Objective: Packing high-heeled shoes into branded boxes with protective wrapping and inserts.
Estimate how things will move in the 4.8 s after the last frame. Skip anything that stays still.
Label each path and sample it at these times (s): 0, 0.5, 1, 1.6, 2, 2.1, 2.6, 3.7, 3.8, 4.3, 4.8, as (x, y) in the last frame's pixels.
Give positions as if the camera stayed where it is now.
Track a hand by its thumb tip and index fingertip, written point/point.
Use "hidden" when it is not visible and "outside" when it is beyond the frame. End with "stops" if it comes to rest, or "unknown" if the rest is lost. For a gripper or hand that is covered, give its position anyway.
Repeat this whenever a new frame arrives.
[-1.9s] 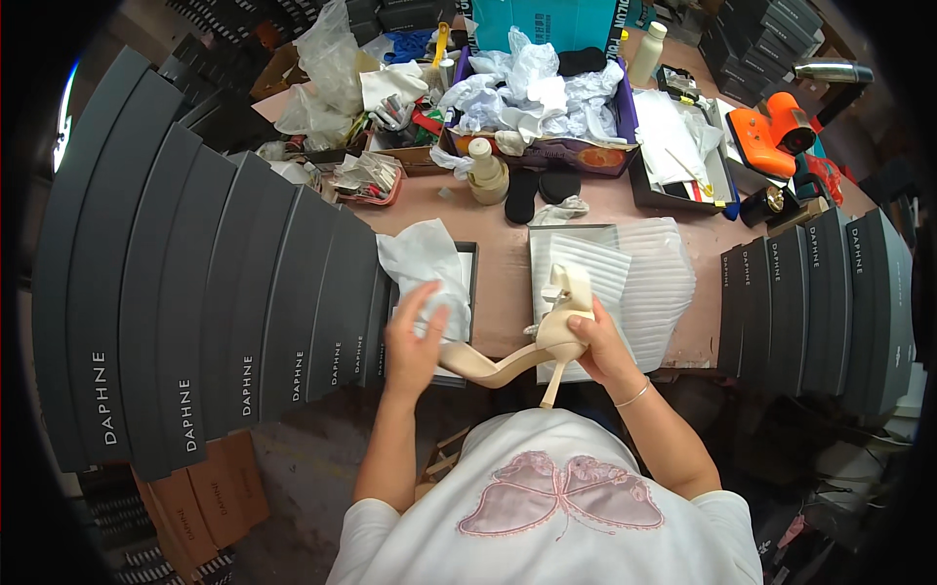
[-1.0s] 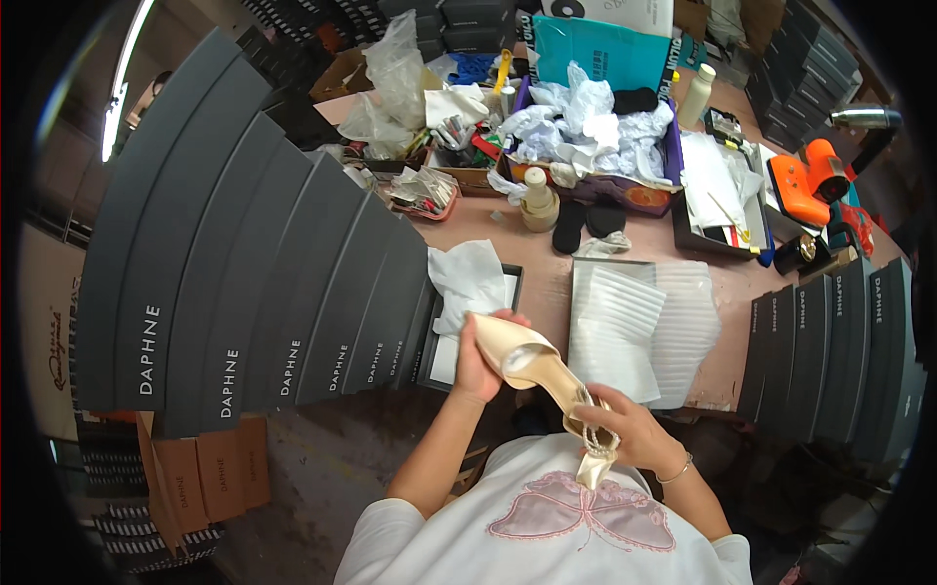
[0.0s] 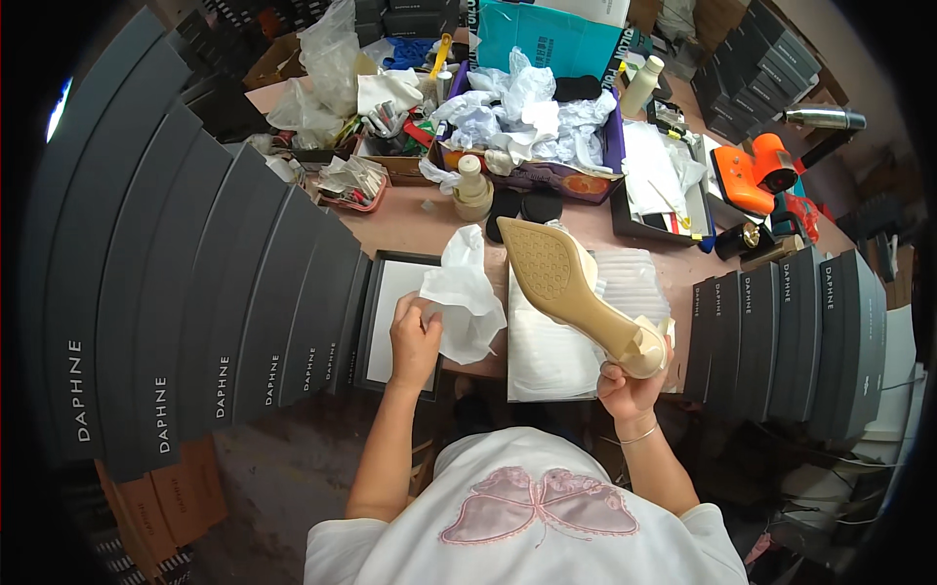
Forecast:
cream high-heeled shoe: (593, 314) (556, 337) (530, 363) (549, 328) (501, 332) (480, 338) (467, 339) (556, 307) (558, 311) (557, 313) hidden
white fabric shoe bag: (464, 297) (488, 295) (458, 313) (544, 312) (510, 322) (496, 334) (487, 335) (553, 318) (560, 306) (552, 303) hidden
dark gray DAPHNE box lid: (403, 322) (403, 322) (403, 322) (403, 322) (403, 322) (403, 322) (403, 322) (403, 322) (403, 322) (403, 322) (423, 304)
striped translucent liner paper: (632, 292) (632, 292) (632, 292) (632, 292) (632, 292) (632, 292) (632, 292) (632, 292) (632, 292) (623, 305) (572, 304)
left hand: (437, 313)/(432, 297) (449, 361)/(440, 334) (478, 337)/(484, 322) (570, 417)/(592, 400) (471, 367)/(494, 360) (467, 364)/(481, 355) (464, 361)/(477, 355) (509, 281)/(489, 247) (548, 289)/(520, 265) (565, 332)/(548, 303) (439, 365)/(429, 358)
right hand: (672, 337)/(626, 328) (620, 337)/(574, 338) (621, 346)/(572, 350) (567, 357)/(546, 333) (490, 409)/(493, 374) (503, 400)/(508, 364) (541, 353)/(548, 334) (566, 383)/(582, 342) (554, 362)/(574, 336) (609, 392)/(602, 391) (528, 356)/(536, 305)

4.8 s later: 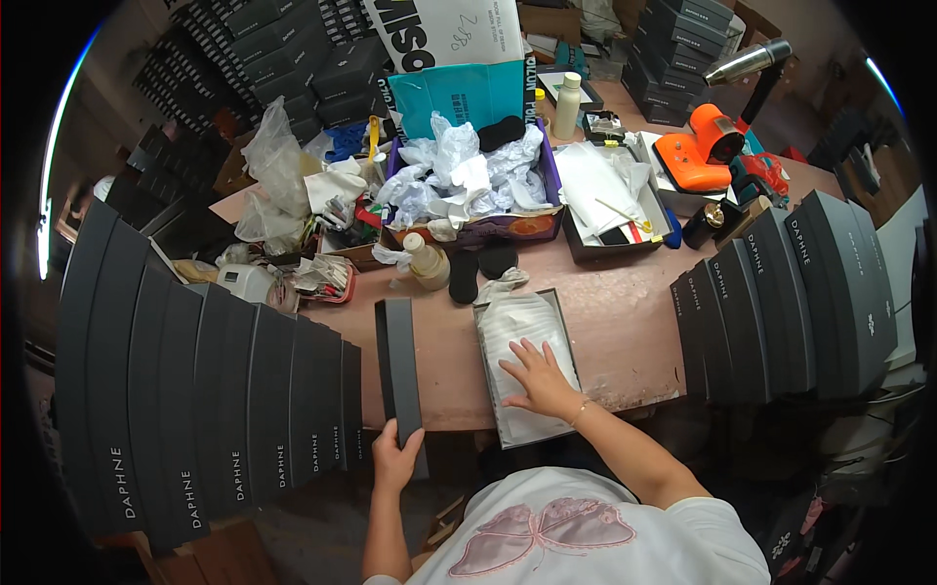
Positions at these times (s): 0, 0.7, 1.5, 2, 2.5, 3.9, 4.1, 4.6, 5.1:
dark gray shoebox base: (527, 369) (518, 377) (859, 295) hidden hidden hidden hidden hidden hidden
dark gray DAPHNE box lid: (400, 380) (521, 366) (844, 251) (880, 257) stops
dark gray shoebox base: (117, 373) (117, 373) (117, 373) (117, 373) (153, 440) (534, 391) (526, 375) stops
dark gray DAPHNE box lid: (78, 358) (78, 358) (78, 358) (78, 358) (81, 350) (528, 366) (474, 376) (407, 392) (407, 392)
striped translucent liner paper: hidden hidden hidden hidden hidden hidden (529, 371) (516, 363) (463, 405)
left hand: (426, 431)/(417, 426) (494, 415)/(491, 401) (754, 379)/(755, 297) (677, 489)/(691, 451) (474, 530)/(472, 488) (481, 387)/(488, 383) (424, 395)/(415, 375) (544, 475)/(553, 458) (591, 468)/(607, 440)
right hand: (511, 403)/(506, 355) (551, 377)/(560, 370) (881, 400)/(893, 328) unknown

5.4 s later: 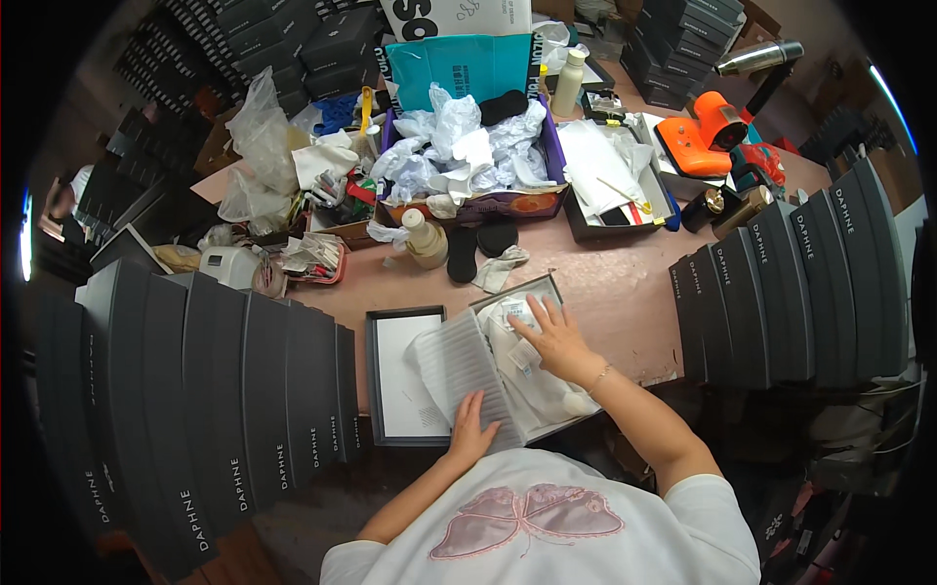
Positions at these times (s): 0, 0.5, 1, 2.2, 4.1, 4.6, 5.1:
striped translucent liner paper: (460, 373) (440, 366) (440, 366) (440, 366) (446, 337) (434, 332) (434, 332)
paper tag and small sachets: (518, 328) (513, 383) (504, 392) (510, 389) hidden hidden hidden
cream high-heeled shoe: hidden hidden hidden hidden (511, 340) (504, 366) (491, 336)
white fabric shoe bag: hidden hidden hidden hidden (515, 344) (501, 353) (493, 339)
cream high-heeled shoe: (539, 373) (539, 373) (518, 348) (618, 308) (621, 325) stops
white fabric shoe bag: (536, 374) (536, 374) (524, 345) (626, 304) (625, 322) stops
left hand: (499, 419)/(481, 387) (500, 358)/(520, 356) (483, 380)/(500, 376) (503, 378)/(508, 369) (483, 374)/(453, 351) (498, 349)/(515, 343) (453, 345)/(477, 333)
right hand: (539, 346)/(515, 317) (521, 400)/(513, 346) (533, 369)/(530, 349) (630, 347)/(633, 337) (529, 345)/(535, 314) (521, 339)/(527, 336) (544, 398)/(546, 363)

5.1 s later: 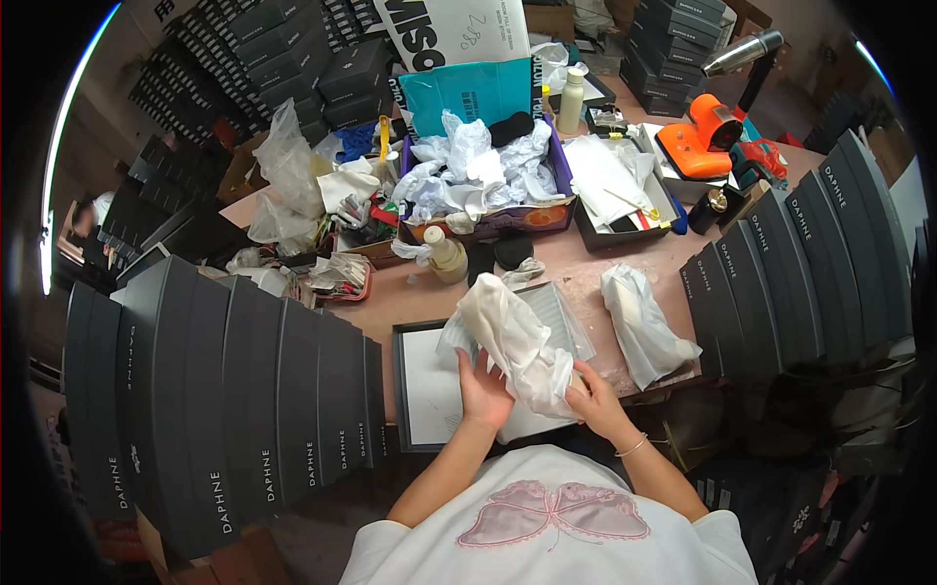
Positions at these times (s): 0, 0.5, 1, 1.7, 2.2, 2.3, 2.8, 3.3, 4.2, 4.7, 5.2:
cream high-heeled shoe: (512, 339) (614, 305) (525, 419) (518, 417) (520, 412) (514, 413) (545, 433) (538, 450) (528, 494) (527, 498) (512, 513)
white fabric shoe bag: (515, 345) (543, 298) (511, 333) stops
crumpled stuffing paper: hidden (625, 335) (564, 390) (508, 382) (536, 365) (535, 331) hidden hidden hidden hidden hidden
left hand: (477, 349)/(499, 339) (542, 351)/(540, 332) (537, 378)/(564, 402) (481, 385)/(521, 383) (477, 400)/(505, 389) (474, 405)/(510, 392) (506, 432)/(530, 413) (495, 450)/(528, 431) (450, 460)/(464, 434) (458, 464)/(463, 451) (437, 469)/(443, 449)
right hand: (563, 395)/(565, 364) (637, 340)/(649, 320) (581, 381)/(573, 352) (512, 401)/(515, 372) (534, 377)/(536, 349) (540, 347)/(536, 323) (528, 429)/(527, 423) (560, 346)/(559, 340) (477, 511)/(469, 478) (491, 517)/(485, 493) (453, 529)/(446, 500)

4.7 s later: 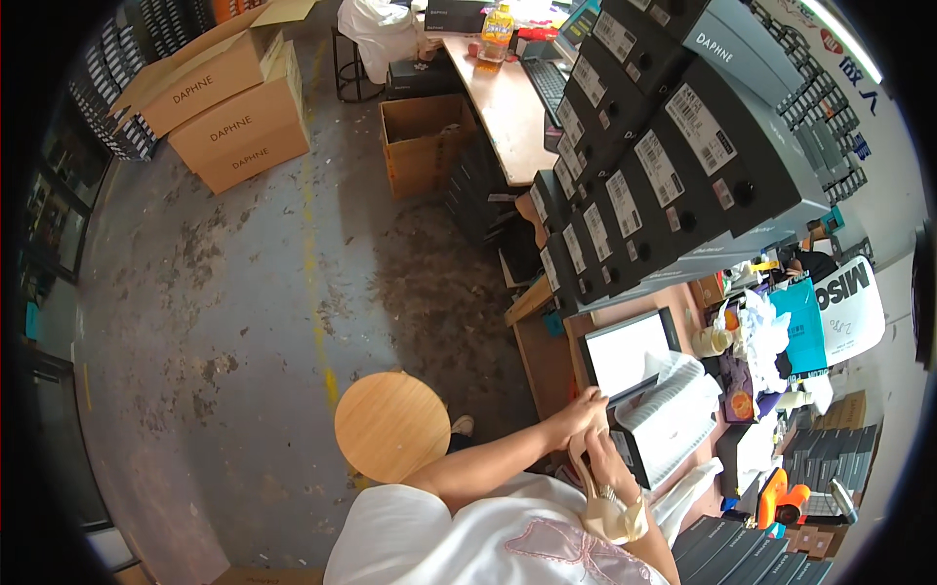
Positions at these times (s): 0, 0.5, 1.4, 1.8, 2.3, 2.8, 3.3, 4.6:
cream high-heeled shoe: (591, 468) (595, 462) (641, 425) (648, 414) (662, 415) (644, 413) (653, 413) (674, 353)
white foam toe insert: hidden hidden hidden (663, 425) (659, 409) (639, 403) hidden hidden
left hand: (606, 396)/(606, 394) (618, 381)/(610, 377) (637, 385)/(640, 411) (643, 379)/(645, 408) (660, 409)/(648, 419) (642, 406)/(633, 413) (650, 405)/(645, 423) (669, 342)/(663, 319)
right hand: (579, 444)/(581, 429) (595, 418)/(595, 398) (656, 433)/(680, 419) (640, 435)/(656, 422) (670, 417)/(674, 417) (678, 440)/(680, 438) (656, 402)/(671, 390) (685, 484)/(706, 490)

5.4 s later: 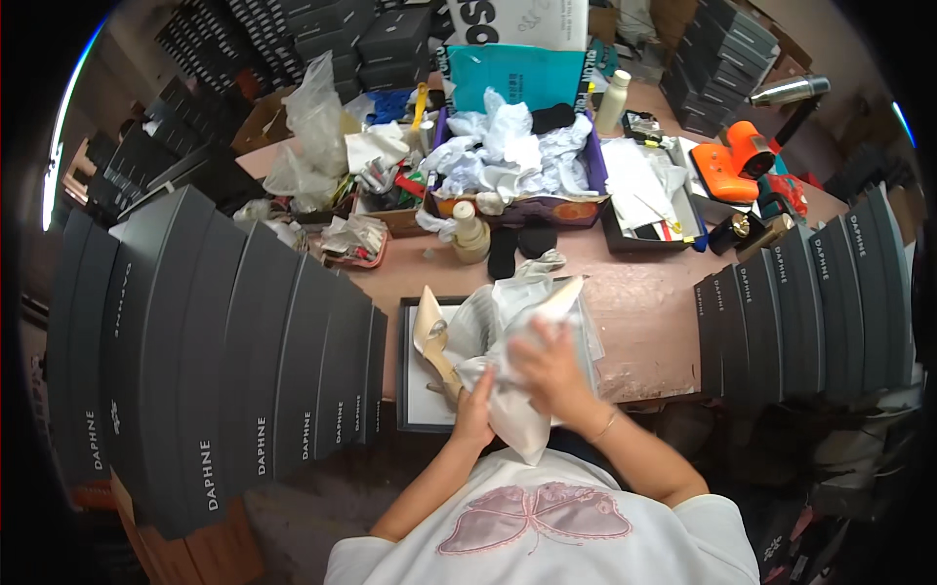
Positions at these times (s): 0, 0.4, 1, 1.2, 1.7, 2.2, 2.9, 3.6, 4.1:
cream high-heeled shoe: (530, 373) (481, 407) (545, 335) (610, 271) (521, 417) (514, 399) (493, 401) (513, 398) (499, 410)
white fabric shoe bag: (520, 383) (466, 421) (474, 348) (531, 310) (539, 320) stops
crumpled stuffing paper: hidden hidden hidden (620, 303) (552, 389) (505, 372) (518, 366) (538, 344) (538, 344)
white foam toe insert: hidden hidden hidden hidden hidden hidden (485, 373) (547, 306) (547, 306)
left hand: (488, 369)/(497, 358) (432, 378)/(449, 362) (385, 346)/(408, 335) (540, 380)/(538, 354) (529, 360)/(557, 386) (486, 378)/(522, 383) (459, 375)/(498, 375) (478, 378)/(509, 371) (475, 333)/(482, 338)
right hand: (526, 383)/(512, 358) (542, 391)/(533, 362) (577, 346)/(597, 333) (632, 305)/(636, 311) (559, 373)/(566, 350) (501, 389)/(511, 353) (518, 378)/(507, 353) (479, 391)/(490, 368) (453, 399)/(467, 351)

